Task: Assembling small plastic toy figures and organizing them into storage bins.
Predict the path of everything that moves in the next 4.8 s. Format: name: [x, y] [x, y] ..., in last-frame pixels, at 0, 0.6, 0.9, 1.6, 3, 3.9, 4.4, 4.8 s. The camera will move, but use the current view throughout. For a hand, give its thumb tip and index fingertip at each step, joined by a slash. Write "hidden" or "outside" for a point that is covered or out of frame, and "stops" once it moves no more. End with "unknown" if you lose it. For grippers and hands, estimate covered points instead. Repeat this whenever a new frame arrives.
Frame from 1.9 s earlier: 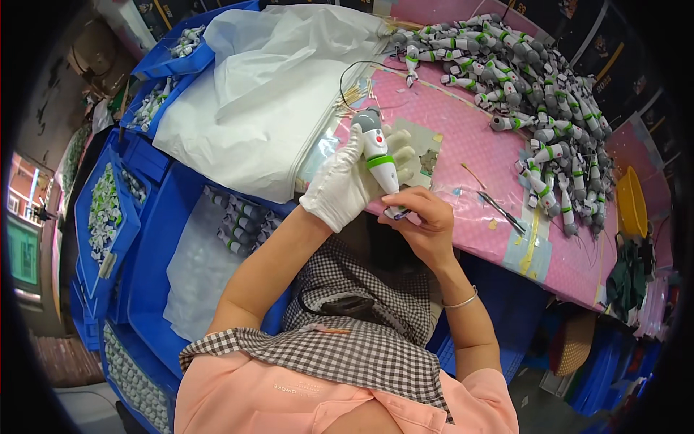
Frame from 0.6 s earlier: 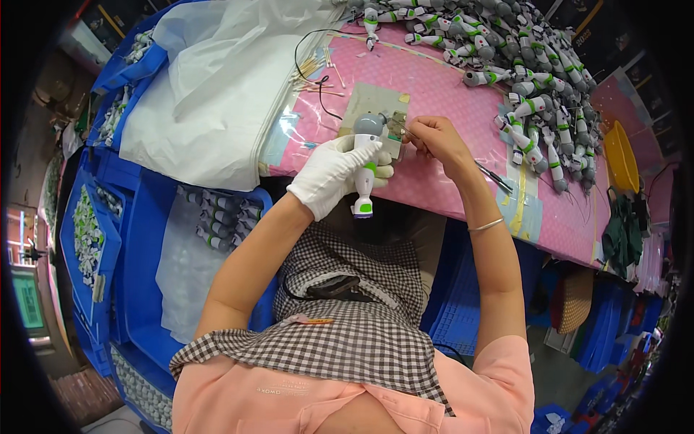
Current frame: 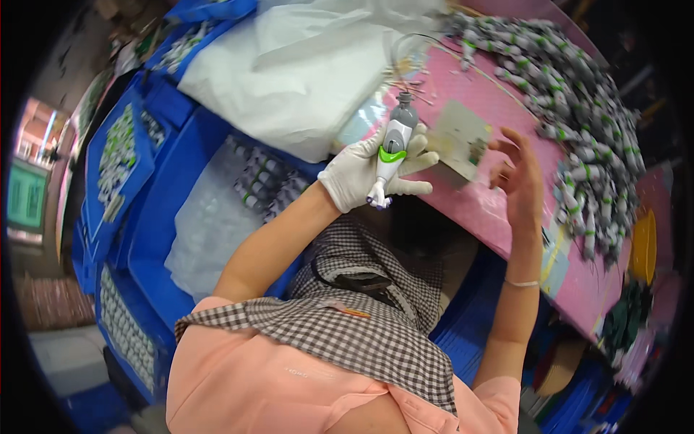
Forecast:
white, green and gray toy figure: [393, 152] [209, 200] [244, 200] hidden hidden hidden hidden hidden
white, green and gray toy figure: hidden hidden hidden [536, 117] [424, 125] [425, 134] [428, 134] [435, 120]
thin wooden stick tool: [517, 175] [517, 175] [517, 175] [517, 175] [517, 175] [450, 151] [453, 150] [516, 170]
left hand: [378, 123]/[416, 129] [217, 197]/[213, 191] [252, 212]/[257, 206] [295, 155]/[292, 134] [414, 108]/[421, 96] [427, 126]/[419, 123] [428, 129]/[420, 122] [410, 84]/[433, 82]
right hand: [525, 139]/[501, 131] [531, 152]/[526, 140] [556, 163]/[555, 152] [510, 120]/[529, 110] [481, 181]/[483, 166] [446, 152]/[449, 151] [450, 151]/[452, 150] [520, 166]/[523, 163]

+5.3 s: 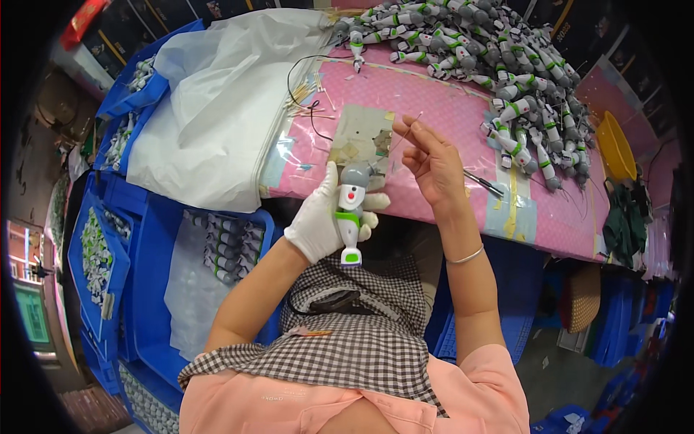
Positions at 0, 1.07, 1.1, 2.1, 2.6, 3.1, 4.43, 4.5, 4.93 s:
white, green and gray toy figure: [350, 214] [352, 179] [349, 181] [218, 280] hidden hidden hidden hidden hidden
white, green and gray toy figure: [512, 146] [512, 146] [512, 146] [494, 118] [481, 100] [344, 128] [355, 220] [355, 223] [354, 180]
left hand: [326, 161]/[379, 179] [360, 155]/[372, 160] [360, 157]/[372, 161] [230, 286]/[230, 282] [237, 211]/[235, 202] [362, 139]/[359, 110] [342, 172]/[384, 194] [353, 180]/[384, 199] [362, 161]/[369, 162]
right hand: [419, 122]/[406, 119] [395, 144]/[399, 153] [394, 145]/[400, 153] [541, 143]/[541, 131] [492, 122]/[497, 93] [409, 135]/[384, 145] [420, 137]/[409, 132] [420, 138]/[409, 135] [398, 142]/[396, 154]

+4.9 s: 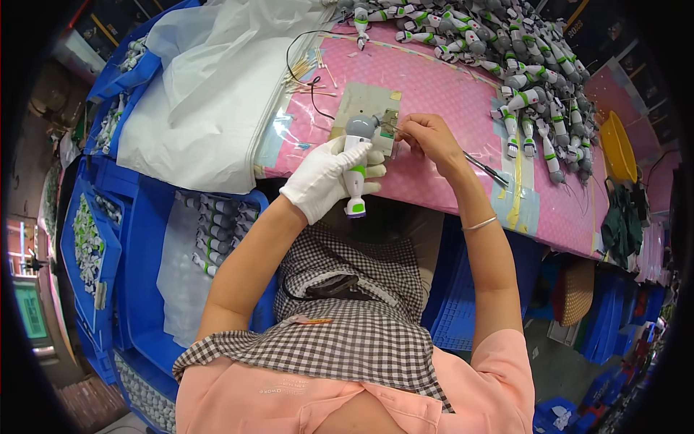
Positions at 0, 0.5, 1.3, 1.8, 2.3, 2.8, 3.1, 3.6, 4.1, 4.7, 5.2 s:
white, green and gray toy figure: [357, 164] [357, 161] [175, 253] [211, 278] [207, 272] stops
white, green and gray toy figure: hidden hidden hidden [492, 50] [316, 154] [340, 133] [338, 162] [360, 215] [359, 165] [315, 183] [181, 333]
left hand: [366, 143]/[373, 144] [367, 136]/[378, 139] [180, 259]/[177, 248] [219, 287]/[221, 278] [272, 161]/[289, 154] [296, 108]/[321, 100] [300, 115]/[351, 117] [368, 179]/[384, 189] [367, 140]/[377, 145] [313, 158]/[324, 163] [186, 335]/[186, 329]
right hand: [403, 125]/[400, 138] [401, 121]/[405, 137] [510, 92]/[515, 99] [486, 63]/[493, 53] [318, 167]/[320, 147] [374, 195]/[372, 154] [391, 174]/[379, 157] [424, 127]/[414, 124] [403, 123]/[404, 137] [431, 111]/[425, 114] [530, 106]/[526, 104]

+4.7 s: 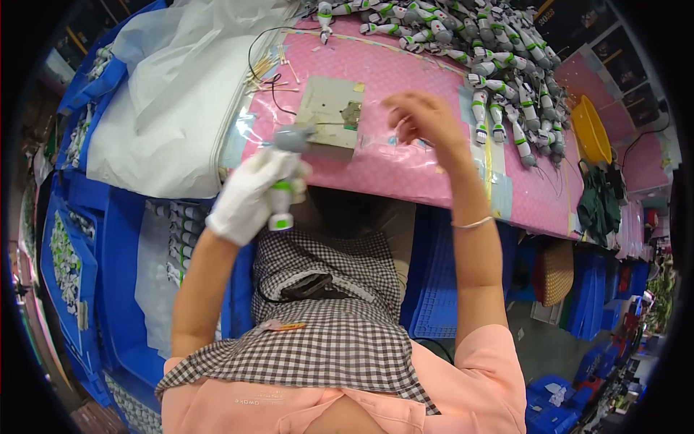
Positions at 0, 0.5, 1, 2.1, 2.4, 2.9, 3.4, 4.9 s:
white, green and gray toy figure: [284, 180] [169, 340] [197, 358] hidden hidden hidden hidden [170, 361]
white, green and gray toy figure: [479, 116] hidden hidden [275, 154] [314, 197] [333, 193] [328, 164] [228, 368]
left hand: [281, 154]/[293, 159] [169, 345]/[169, 338] [204, 365]/[204, 365] [241, 112]/[280, 108] [288, 141]/[341, 157] [357, 184]/[352, 184] [340, 136]/[352, 141] [244, 371]/[243, 371]
right hand: [402, 102]/[396, 105] [505, 95]/[500, 93] [481, 41]/[471, 29] [319, 209]/[298, 190] [384, 108]/[372, 102] [380, 122]/[376, 121] [377, 123]/[377, 124] [514, 118]/[523, 112]

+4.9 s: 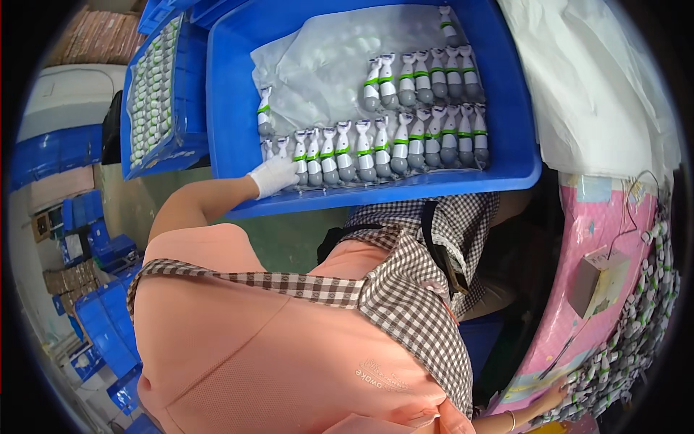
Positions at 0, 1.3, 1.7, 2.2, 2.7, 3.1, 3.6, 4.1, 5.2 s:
white, green and gray toy figure: [283, 163] hidden hidden hidden hidden hidden [302, 174] stops
white, green and gray toy figure: hidden [616, 328] [568, 300] [541, 303] [579, 299] [579, 297] [339, 50] [346, 91] [361, 87]
left hand: [286, 180]/[286, 178] [638, 297]/[631, 306] [604, 269]/[585, 304] [553, 316]/[545, 312] [595, 307]/[585, 300] [597, 306]/[585, 306] [345, 64]/[357, 60] [347, 106]/[357, 84] [635, 263]/[632, 274]
right hand: [567, 376]/[570, 381] [571, 352]/[596, 340] [601, 323]/[602, 303] [592, 316]/[592, 303] [592, 304]/[591, 300] [596, 301]/[590, 306] [572, 372]/[578, 361] [578, 375]/[581, 371] [565, 321]/[595, 307]

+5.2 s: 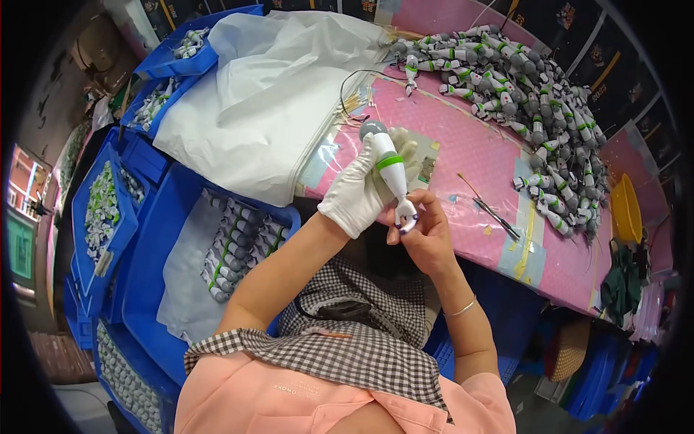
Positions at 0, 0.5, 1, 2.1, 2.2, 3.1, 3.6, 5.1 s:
white, green and gray toy figure: [389, 166] [381, 206] [398, 246] [325, 197] [298, 197] [206, 301] hidden [226, 290]
white, green and gray toy figure: hidden hidden hidden hidden hidden [510, 98] [369, 148] [396, 206]
left hand: [362, 137]/[389, 132] [359, 165]/[403, 178] [405, 223]/[412, 233] [310, 194]/[314, 187] [285, 198]/[287, 189] [221, 310]/[221, 302] [292, 192]/[317, 194] [407, 185]/[411, 193]
right hand: [398, 229]/[405, 186] [438, 182]/[426, 177] [448, 175]/[441, 172] [484, 159]/[481, 159] [495, 163]/[498, 160] [532, 123]/[532, 111] [412, 188]/[409, 164] [435, 173]/[431, 182]

